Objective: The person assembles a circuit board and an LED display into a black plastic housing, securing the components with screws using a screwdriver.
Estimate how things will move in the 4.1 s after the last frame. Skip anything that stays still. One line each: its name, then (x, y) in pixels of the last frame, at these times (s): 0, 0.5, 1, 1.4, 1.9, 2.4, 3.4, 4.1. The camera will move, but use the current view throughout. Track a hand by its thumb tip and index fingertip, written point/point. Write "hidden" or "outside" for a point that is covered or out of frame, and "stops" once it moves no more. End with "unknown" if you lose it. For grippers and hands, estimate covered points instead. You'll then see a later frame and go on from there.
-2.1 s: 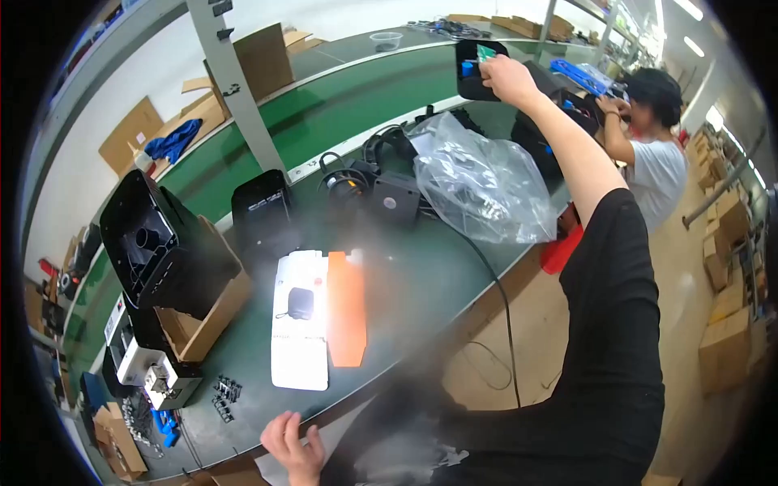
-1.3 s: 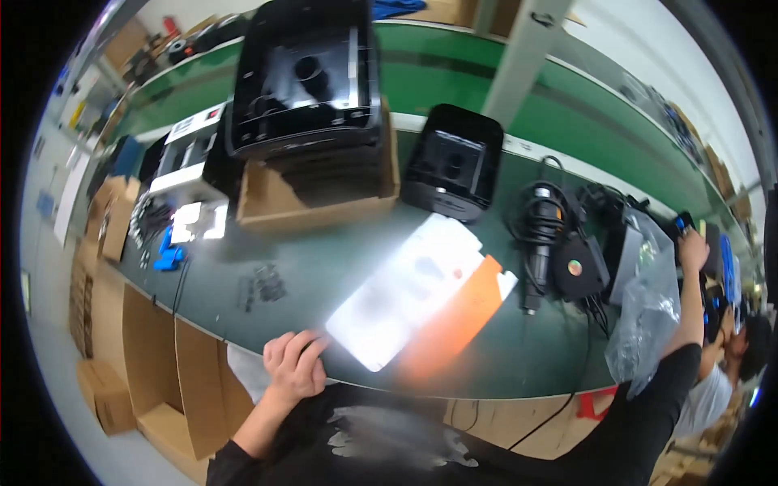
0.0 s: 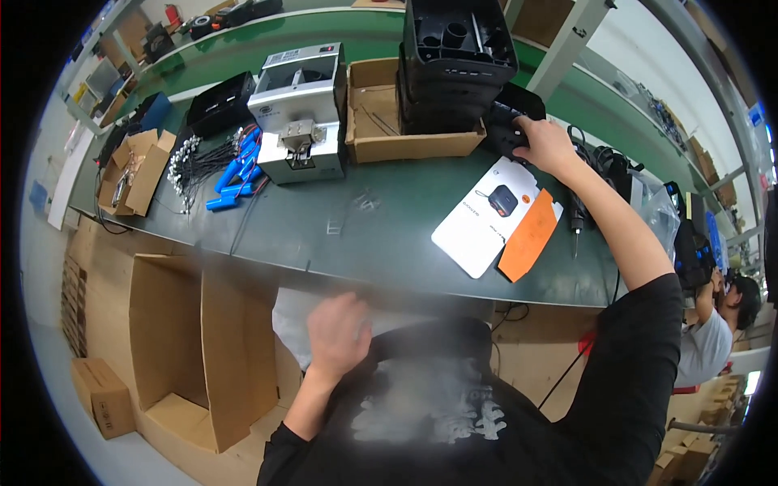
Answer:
empty black plastic housing: (513, 119) (549, 125) (474, 224) (466, 218) stops
green circuit board with LED display: hidden hidden hidden hidden hidden hidden (613, 281) (429, 344)
clear plastic bag of circuit boards: (659, 216) (659, 216) (659, 216) (659, 216) (656, 238) (659, 226) (661, 245) (661, 245)
left hand: (364, 321)/(362, 304) (364, 319)/(363, 303) (402, 319)/(400, 301) (405, 314)/(403, 296) (395, 301)/(391, 281) (379, 302)/(386, 286) (401, 325)/(405, 315) (377, 343)/(414, 345)
right hand: (521, 151)/(519, 129) (566, 158)/(568, 118) (480, 290)/(476, 269) (565, 273)/(575, 263) (661, 233)/(661, 221) (652, 219)/(649, 213) (632, 274)/(627, 262) (454, 353)/(457, 351)

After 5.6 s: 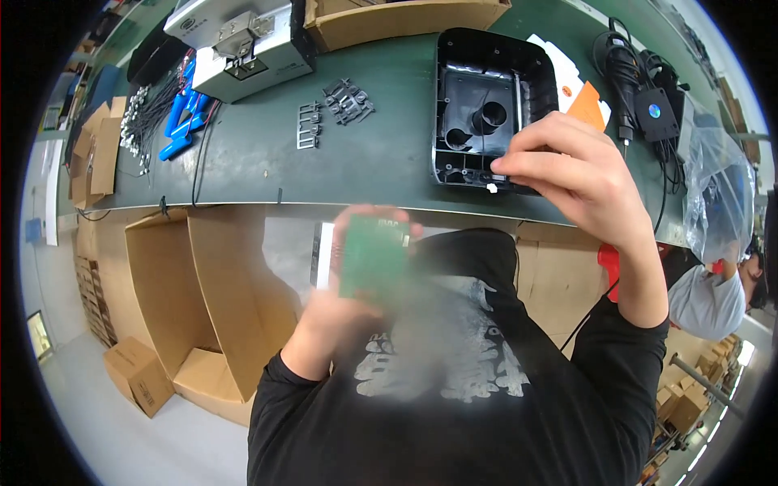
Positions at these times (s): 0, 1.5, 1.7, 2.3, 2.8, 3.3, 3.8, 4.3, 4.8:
green circuit board with LED display: (371, 258) (440, 186) (443, 189) (455, 190) (455, 187) (455, 188) (471, 181) (476, 180) (478, 182)
left hand: (388, 316)/(374, 196) (469, 237)/(418, 123) (468, 230)/(431, 125) (471, 227)/(438, 117) (463, 207)/(451, 122) (472, 214)/(449, 132) (478, 203)/(458, 116) (476, 196)/(463, 116) (459, 184)/(464, 128)
right hand: (526, 177)/(508, 162) (491, 154)/(486, 131) (496, 156)/(489, 131) (495, 164)/(485, 131) (500, 148)/(500, 123) (504, 151)/(511, 128) (512, 154)/(514, 124) (517, 159)/(515, 124) (518, 160)/(518, 128)

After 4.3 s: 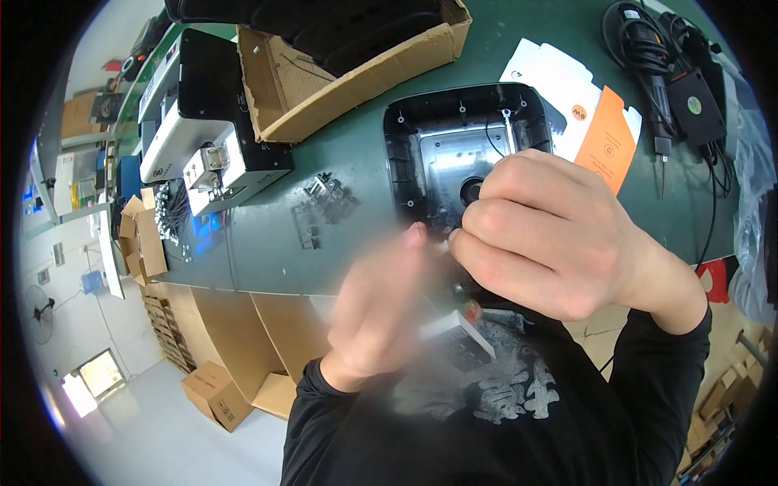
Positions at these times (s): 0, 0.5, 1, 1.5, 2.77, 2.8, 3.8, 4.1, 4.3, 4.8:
empty black plastic housing: (467, 168) (467, 168) (467, 168) (467, 168) (467, 168) (467, 168) (467, 168) (467, 168) (467, 168) (474, 194)
green circuit board with LED display: (447, 292) (452, 290) (457, 290) (457, 284) (401, 271) (401, 271) (442, 281) (447, 284) (456, 282) (433, 253)
left hand: (463, 287)/(413, 242) (440, 283)/(425, 242) (441, 283)/(431, 242) (427, 277)/(430, 232) (446, 348)/(387, 209) (445, 348)/(385, 208) (421, 286)/(420, 223) (417, 287)/(424, 231) (469, 306)/(431, 229) (465, 294)/(386, 198)
right hand: (493, 261)/(478, 234) (495, 260)/(485, 234) (496, 256)/(484, 234) (496, 252)/(481, 229) (470, 228)/(465, 217) (468, 227)/(464, 216) (474, 229)/(474, 229) (474, 229)/(473, 232) (486, 238)/(474, 228) (477, 147)/(447, 128)

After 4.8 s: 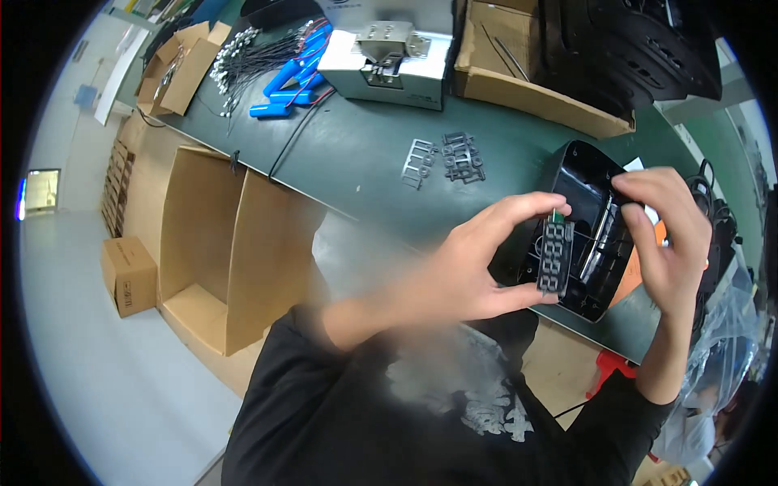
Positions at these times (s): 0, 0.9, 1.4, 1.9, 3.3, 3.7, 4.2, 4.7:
green circuit board with LED display: (556, 253) (534, 226) (535, 240) (527, 221) (524, 218) (506, 217) (494, 220) (496, 222)
blue battery with red lead: (270, 111) (270, 111) (267, 102) (220, 88) hidden (668, 292) (636, 263) (620, 272)
left hand: (545, 297)/(560, 195) (540, 269)/(522, 178) (537, 270)/(524, 184) (536, 265)/(517, 179) (533, 266)/(522, 175) (522, 264)/(504, 173) (507, 260)/(484, 168) (508, 261)/(483, 167)
right hand: (627, 207)/(628, 186) (422, 144)/(412, 127) (287, 118)/(278, 111) (255, 81)/(241, 74) unknown

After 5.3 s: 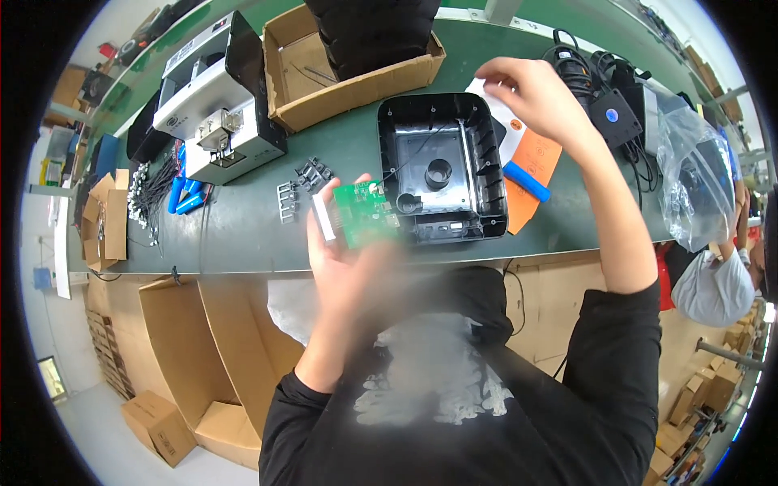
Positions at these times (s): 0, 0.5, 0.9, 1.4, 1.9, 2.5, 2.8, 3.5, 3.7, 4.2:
green circuit board with LED display: (363, 214) (362, 215) (362, 214) (362, 211) (382, 208) (398, 207) (417, 204) (428, 211) (431, 210) (430, 216)
left hand: (393, 237)/(335, 177) (392, 241)/(333, 182) (391, 240)/(337, 180) (392, 240)/(335, 183) (417, 238)/(342, 163) (437, 233)/(376, 168) (445, 228)/(393, 164) (443, 242)/(407, 162) (428, 244)/(406, 160) (413, 235)/(403, 172)
right hand: (493, 85)/(482, 74) (441, 110)/(448, 101) (449, 107)/(453, 92) (496, 68)/(486, 62) (483, 184)/(467, 161) (458, 199)/(454, 187) (462, 206)/(464, 195) (455, 222)/(465, 207) stops

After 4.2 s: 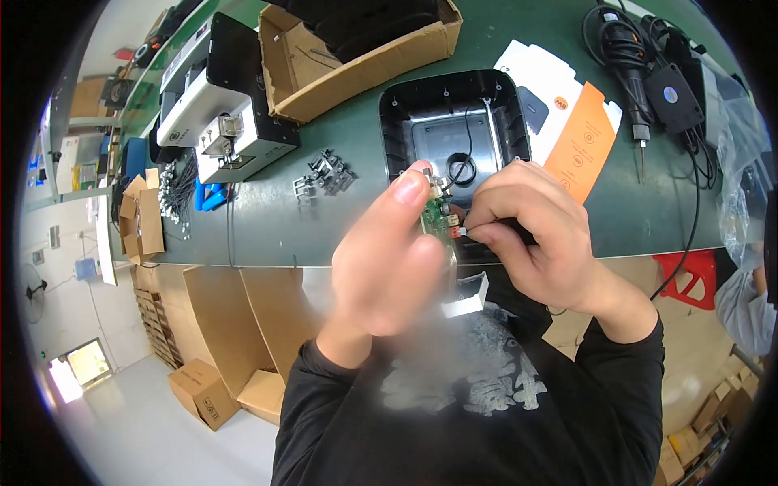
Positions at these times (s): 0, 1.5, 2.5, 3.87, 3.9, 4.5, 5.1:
green circuit board with LED display: (441, 227) (444, 219) (445, 210) (454, 249) (454, 248) (444, 218) (441, 215)
left hand: (423, 247)/(407, 177) (433, 234)/(424, 154) (465, 271)/(439, 171) (460, 273)/(440, 190) (461, 271)/(443, 191) (413, 228)/(424, 177) (416, 225)/(419, 181)
right hand: (474, 231)/(483, 218) (483, 224)/(491, 208) (483, 230)/(486, 216) (480, 238)/(479, 221) (479, 238)/(480, 221) (491, 216)/(497, 205) (486, 211)/(494, 201)

